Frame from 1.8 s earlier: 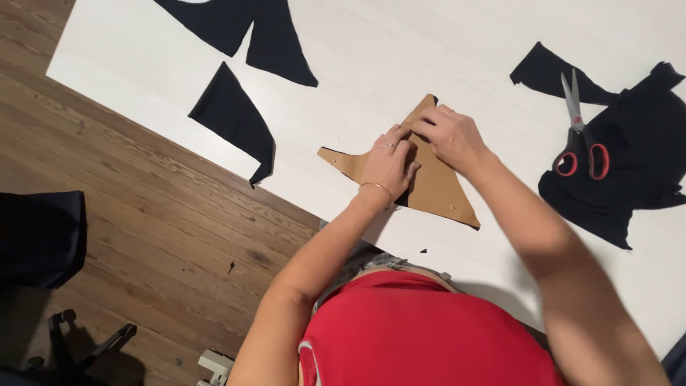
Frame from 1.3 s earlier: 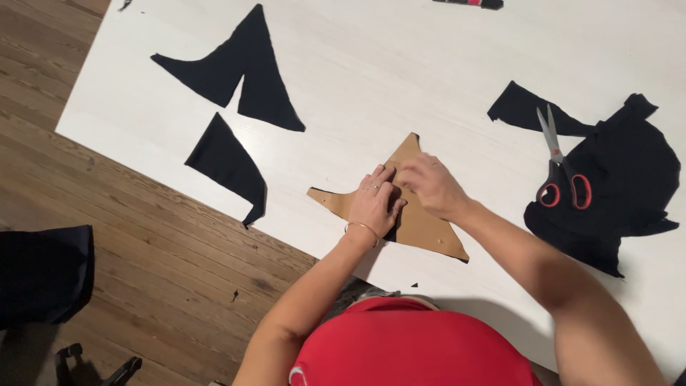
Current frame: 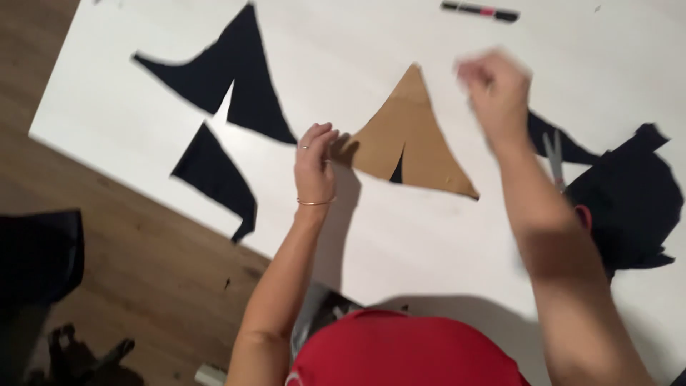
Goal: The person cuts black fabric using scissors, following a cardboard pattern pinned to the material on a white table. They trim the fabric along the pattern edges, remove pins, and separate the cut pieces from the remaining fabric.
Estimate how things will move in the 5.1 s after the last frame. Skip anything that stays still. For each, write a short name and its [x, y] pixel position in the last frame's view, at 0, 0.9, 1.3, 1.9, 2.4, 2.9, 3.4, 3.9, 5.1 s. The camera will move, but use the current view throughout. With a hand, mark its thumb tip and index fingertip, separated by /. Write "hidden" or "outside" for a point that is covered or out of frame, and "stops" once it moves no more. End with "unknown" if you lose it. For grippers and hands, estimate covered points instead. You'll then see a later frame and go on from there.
brown cardboard pattern: [405, 139] [405, 142] [401, 132] [402, 126] [402, 126] [398, 131] [400, 131] [407, 139] [404, 131]
left hand: [324, 166]/[340, 135] [351, 183]/[344, 170] [350, 185]/[347, 165] [347, 185]/[348, 161] [348, 180]/[351, 159] [444, 167]/[446, 164] [455, 173]/[450, 171] [407, 13]/[410, 5] [334, 156]/[326, 125]
right hand: [462, 73]/[459, 61] [324, 140]/[328, 144] [310, 106]/[316, 102] outside [487, 36]/[483, 36] [462, 176]/[464, 175] [464, 179]/[465, 179] [461, 186]/[459, 185] [437, 188]/[460, 152]

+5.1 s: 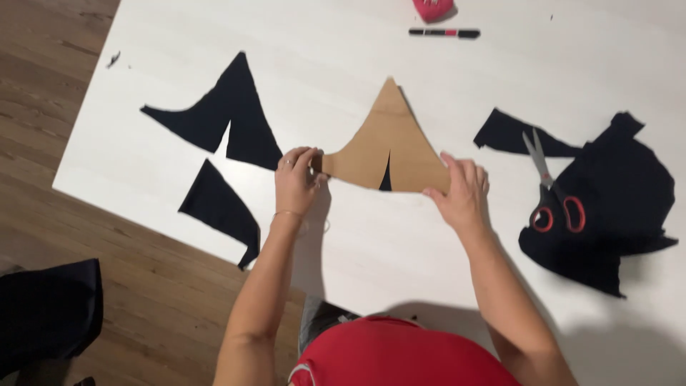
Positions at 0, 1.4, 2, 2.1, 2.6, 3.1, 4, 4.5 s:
brown cardboard pattern: [388, 145] [516, 69] stops
black triangular fabric piece without a slit: [386, 180] [386, 159] [444, 220] [416, 205] [373, 176] stops
small black wedge-shaped fabric scrap: [220, 208] [220, 208] [220, 208] [220, 208] [220, 202] [245, 217] hidden hidden
large black fabric remnant: [609, 204] [609, 204] [609, 204] [609, 204] [609, 204] [609, 204] [612, 209] [624, 260]
red-handled scissors: [550, 188] [550, 188] [550, 188] [550, 188] [550, 188] [550, 188] [566, 179] [476, 148]
left hand: [326, 175]/[315, 148] [454, 228]/[455, 202] [369, 231]/[376, 190] [332, 206]/[332, 173] [174, 195]/[173, 176] [246, 205]/[249, 200] [574, 209]/[580, 187] [472, 145]/[489, 140]
right hand: [426, 194]/[443, 158] [462, 199]/[468, 185] [486, 207]/[498, 199] [465, 177]/[473, 157] [341, 215]/[329, 212] [244, 227]/[244, 225] [636, 228]/[681, 211] [618, 304]/[664, 281]

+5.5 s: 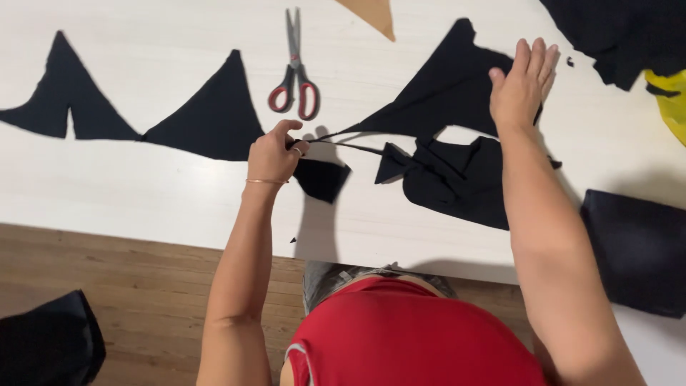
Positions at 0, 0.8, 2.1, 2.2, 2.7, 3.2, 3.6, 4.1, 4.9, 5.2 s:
large black fabric remnant: [456, 129] [447, 115] [451, 133] [449, 133] [452, 137] [457, 158] [458, 164] [445, 188] [451, 165] [457, 160]
red-handled scissors: [295, 71] [308, 75] [378, 190] [365, 173] [470, 200] [505, 225] [463, 313] [432, 312] [438, 188] [545, 197]
thin black fabric offcut with wide end: hidden hidden hidden hidden [303, 190] [301, 184] [307, 190] [304, 192] [307, 228] [322, 221]
left hand: [302, 148]/[300, 131] [332, 168]/[341, 153] [348, 157]/[340, 157] [349, 160]/[341, 159] [371, 168]/[373, 163] [347, 206]/[348, 194] [395, 245]/[396, 241] [373, 281]/[379, 280] [323, 287]/[334, 286] [321, 225]/[308, 194]
right hand: [492, 71]/[515, 44] [324, 86]/[328, 66] [394, 211]/[382, 185] [378, 196]/[372, 170] [447, 219]/[471, 197] [489, 264]/[509, 225] [474, 337]/[451, 306] [447, 349]/[434, 301] [444, 207]/[454, 183] [510, 210]/[539, 190]

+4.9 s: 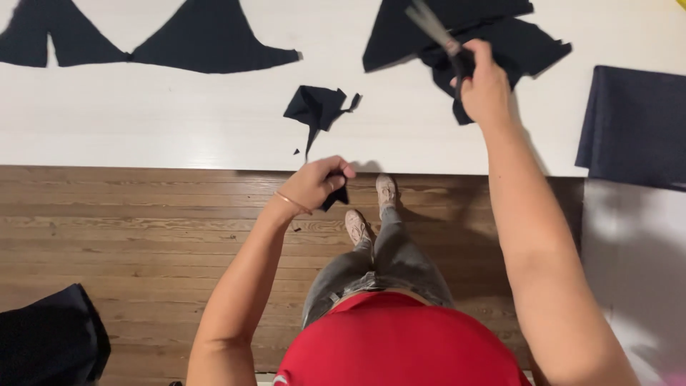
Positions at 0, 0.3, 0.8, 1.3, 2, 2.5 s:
large black fabric remnant: [461, 43] [467, 41] [467, 41] [454, 62] [439, 44] outside
red-handled scissors: [452, 49] [568, 34] [457, 144] [631, 43] [631, 36] hidden
thin black fabric offcut with wide end: [317, 112] [332, 113] hidden hidden hidden hidden
left hand: [338, 177]/[350, 175] [330, 117]/[315, 82] outside outside outside outside
right hand: [459, 79]/[468, 47] [529, 64]/[558, 40] [473, 160]/[473, 130] [628, 58]/[632, 39] outside unknown

